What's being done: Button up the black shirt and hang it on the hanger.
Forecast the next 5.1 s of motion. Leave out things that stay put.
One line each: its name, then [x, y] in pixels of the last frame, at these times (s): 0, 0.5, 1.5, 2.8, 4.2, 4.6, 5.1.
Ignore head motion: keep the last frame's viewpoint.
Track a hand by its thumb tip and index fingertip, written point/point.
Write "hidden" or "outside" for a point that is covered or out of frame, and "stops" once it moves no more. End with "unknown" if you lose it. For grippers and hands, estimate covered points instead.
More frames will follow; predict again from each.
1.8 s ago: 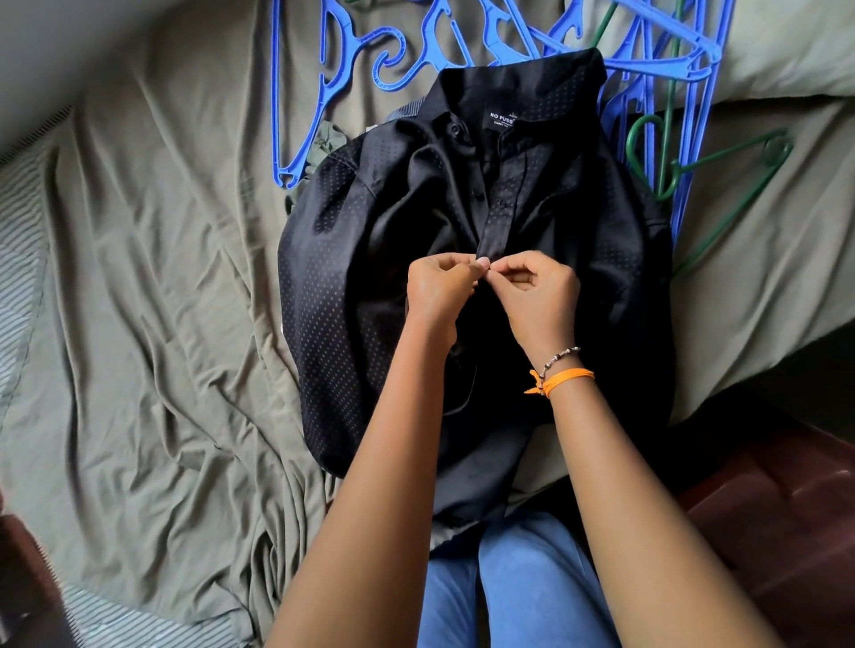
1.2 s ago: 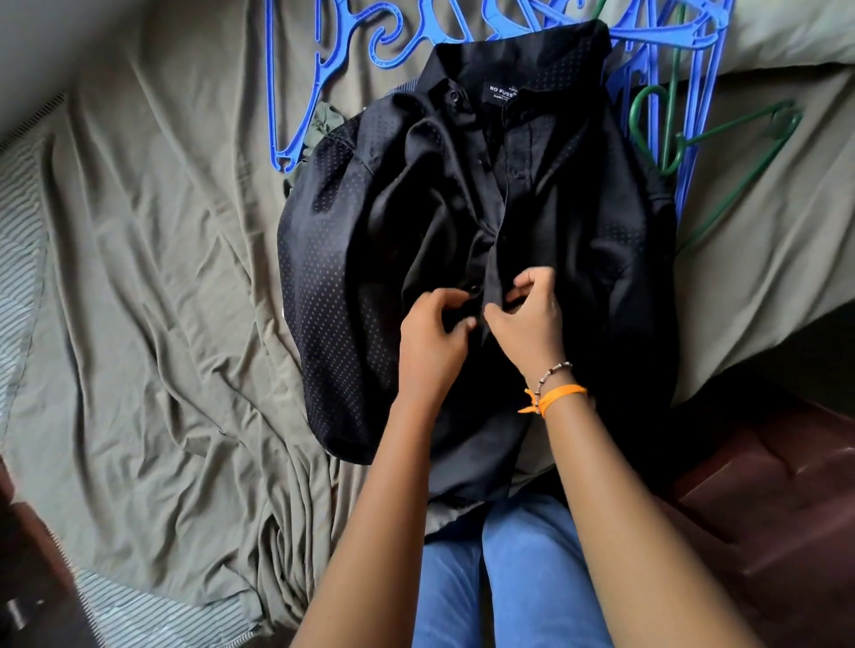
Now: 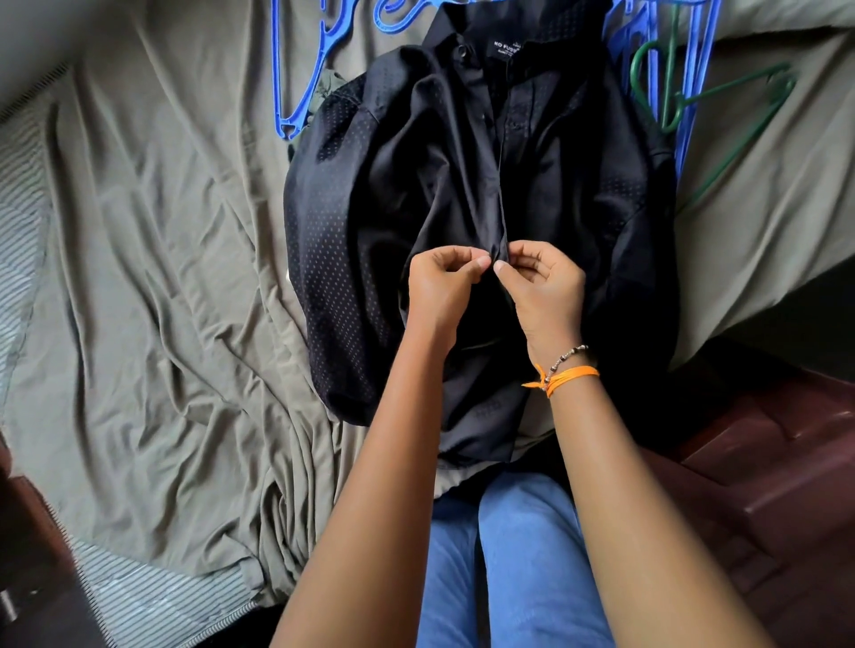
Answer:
black button-up shirt: [488, 220] [486, 220] [489, 221] [491, 214] [485, 248] [480, 262] [481, 257]
left hand: [483, 262]/[490, 264] [477, 253]/[486, 257] [490, 262]/[497, 266] [498, 256]/[505, 277] [471, 418]/[474, 415] [461, 394]/[467, 394] [470, 393]/[478, 386]
right hand: [499, 265]/[505, 249] [493, 264]/[498, 249] [508, 267]/[509, 254] [504, 261]/[503, 258] [543, 331]/[543, 326] [522, 345]/[529, 344] [520, 392]/[515, 391]

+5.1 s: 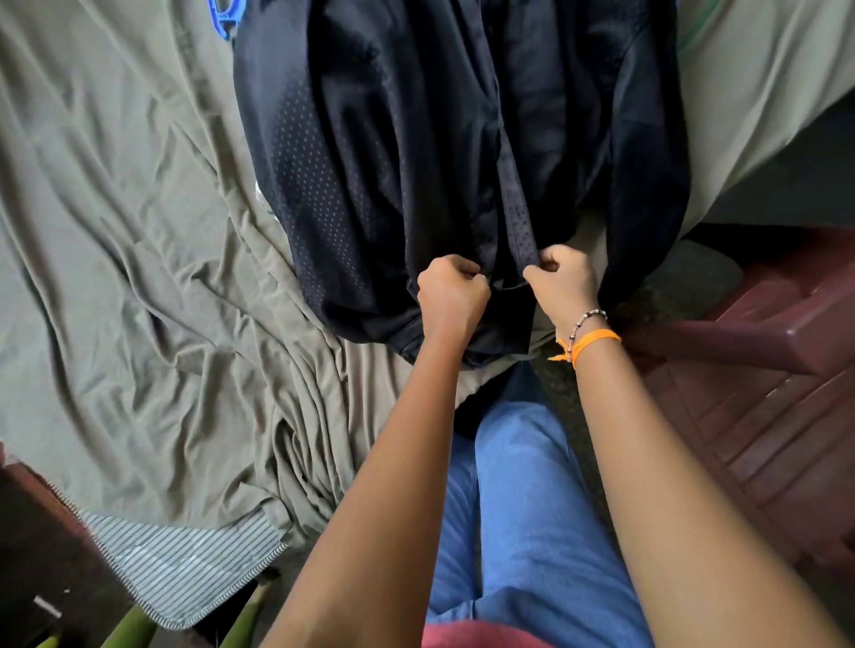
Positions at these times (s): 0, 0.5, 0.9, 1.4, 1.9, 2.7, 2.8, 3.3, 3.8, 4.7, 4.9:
black button-up shirt: [468, 114] [469, 118] [467, 116] [468, 122] [469, 124] [467, 127] [469, 127] [468, 133] [468, 143] stops
left hand: [475, 277]/[483, 270] [494, 286]/[495, 293] [486, 290]/[478, 291] [493, 296]/[495, 287] [496, 297]/[499, 291] [490, 289]/[490, 292] [495, 287]/[496, 291] [454, 341]/[446, 316] [463, 315]/[467, 305] [519, 368]/[515, 369] [502, 370]/[504, 362]
right hand: [528, 269]/[523, 267] [512, 277]/[518, 281] [579, 300]/[570, 280] [515, 293]/[514, 289] [513, 308]/[508, 291] [498, 298]/[501, 298] [504, 296]/[506, 297] [488, 326]/[519, 311] [601, 333]/[595, 310] [527, 373]/[532, 372] [527, 373]/[529, 368]

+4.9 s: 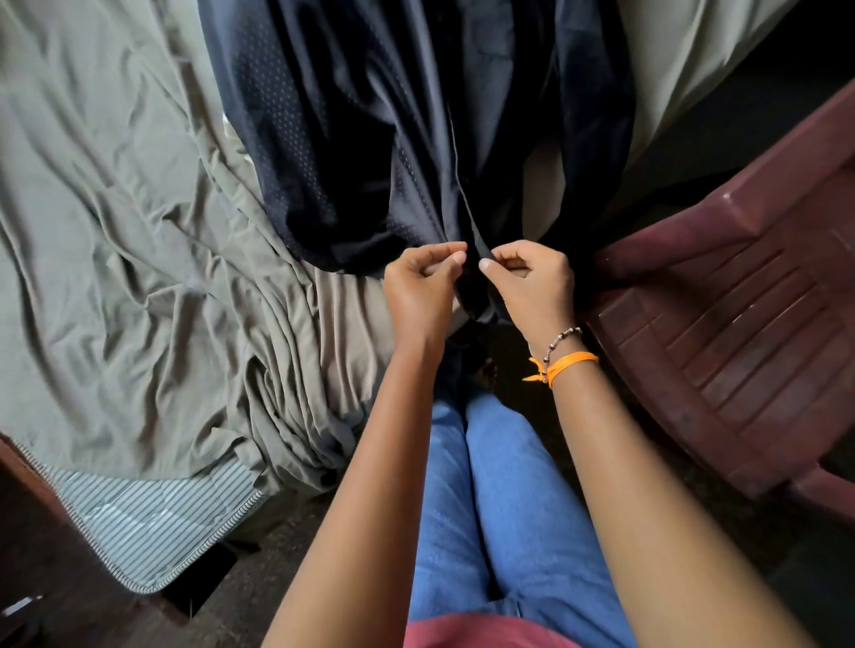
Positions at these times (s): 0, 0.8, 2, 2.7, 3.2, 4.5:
black button-up shirt: [427, 73] [427, 69] [429, 77] [433, 96] [433, 96] [421, 77]
left hand: [459, 257]/[460, 248] [461, 265]/[465, 262] [460, 260]/[458, 264] [427, 130]/[430, 110] outside outside
right hand: [483, 260]/[486, 258] [473, 262]/[476, 256] [466, 264]/[463, 264] [458, 148]/[447, 155] outside outside

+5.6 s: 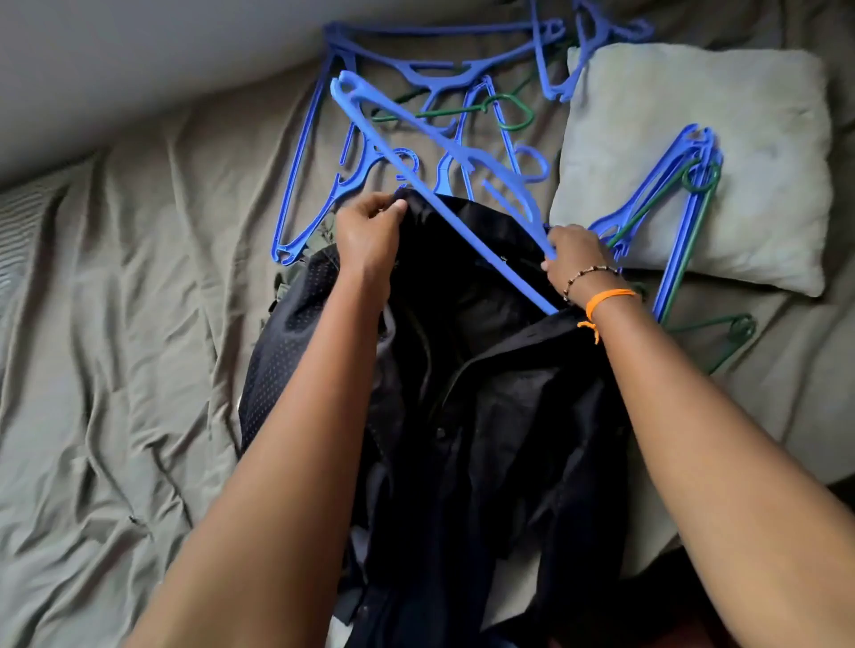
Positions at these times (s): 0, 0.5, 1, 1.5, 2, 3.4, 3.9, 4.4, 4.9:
black button-up shirt: [448, 414] [467, 419] [456, 419] [457, 416] [441, 403] [451, 411] stops
blue plastic hanger: [494, 207] [530, 215] [545, 245] [560, 269] [524, 250] stops
left hand: [402, 206]/[409, 205] [326, 165]/[393, 215] [368, 196]/[383, 208] [359, 184]/[342, 183] [466, 386]/[443, 371] [479, 354]/[488, 364] [491, 347]/[489, 362] [466, 305]/[471, 302] [494, 277]/[482, 277]
right hand: [548, 257]/[553, 248] [612, 281]/[605, 251] [563, 269]/[600, 231] [567, 293]/[590, 273] [581, 274]/[583, 253] [490, 355]/[493, 362] [488, 358]/[493, 360] [514, 291]/[531, 315] [516, 312]/[522, 309]

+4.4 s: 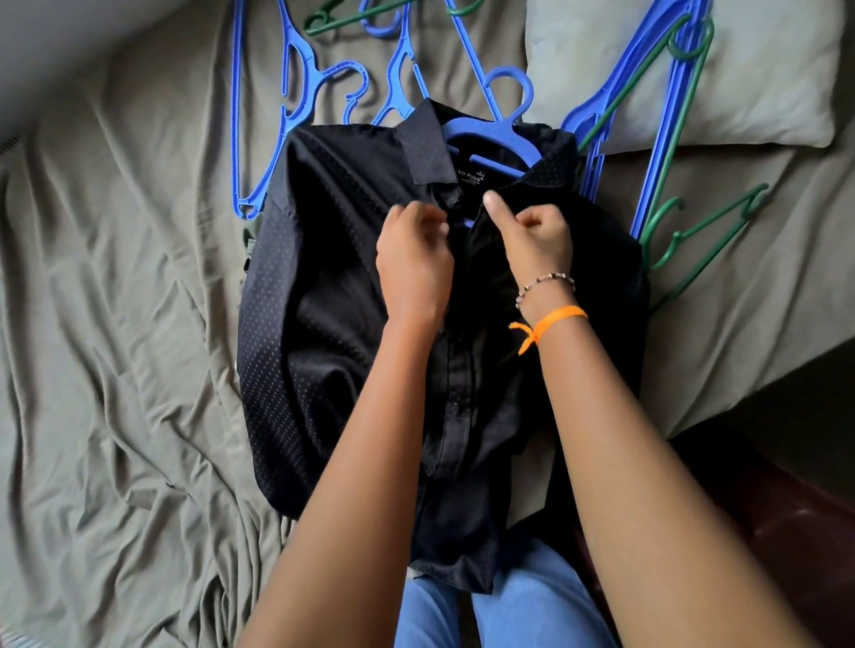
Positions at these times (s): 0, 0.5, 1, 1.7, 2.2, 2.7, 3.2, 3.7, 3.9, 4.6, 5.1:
black button-up shirt: [448, 341] [447, 339] [447, 340] [447, 338] [447, 337] [447, 336] [444, 342] [431, 351] [411, 390] hidden hidden
blue plastic hanger: [492, 147] [492, 147] [492, 147] [492, 147] [492, 147] [492, 147] [486, 145] [445, 108] [378, 105] hidden hidden
left hand: [435, 222]/[441, 218] [462, 187]/[450, 190] [441, 198]/[450, 195] [468, 213]/[473, 220] [469, 210]/[456, 225] [472, 204]/[476, 221] [424, 185]/[431, 190] [388, 169]/[365, 179] [317, 135]/[260, 179] unknown
right hand: [485, 197]/[507, 221] [492, 222]/[499, 219] [475, 216]/[484, 207] [487, 210]/[481, 207] [469, 220]/[477, 209] [478, 219]/[482, 212] [510, 144]/[509, 143] [431, 101]/[457, 108] [344, 99]/[379, 93] unknown

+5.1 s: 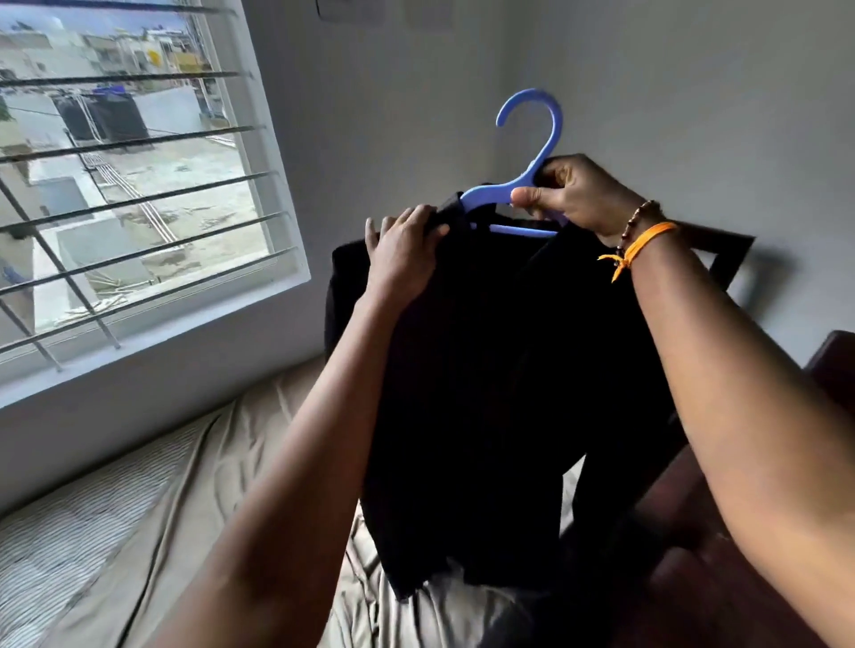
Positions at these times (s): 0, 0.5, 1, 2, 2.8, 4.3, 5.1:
black button-up shirt: [488, 381] [780, 554] hidden hidden hidden hidden hidden
blue plastic hanger: [521, 204] outside hidden hidden hidden hidden hidden
left hand: [439, 222]/[433, 211] [806, 306]/[793, 267] unknown
right hand: [511, 198]/[511, 198] outside unknown

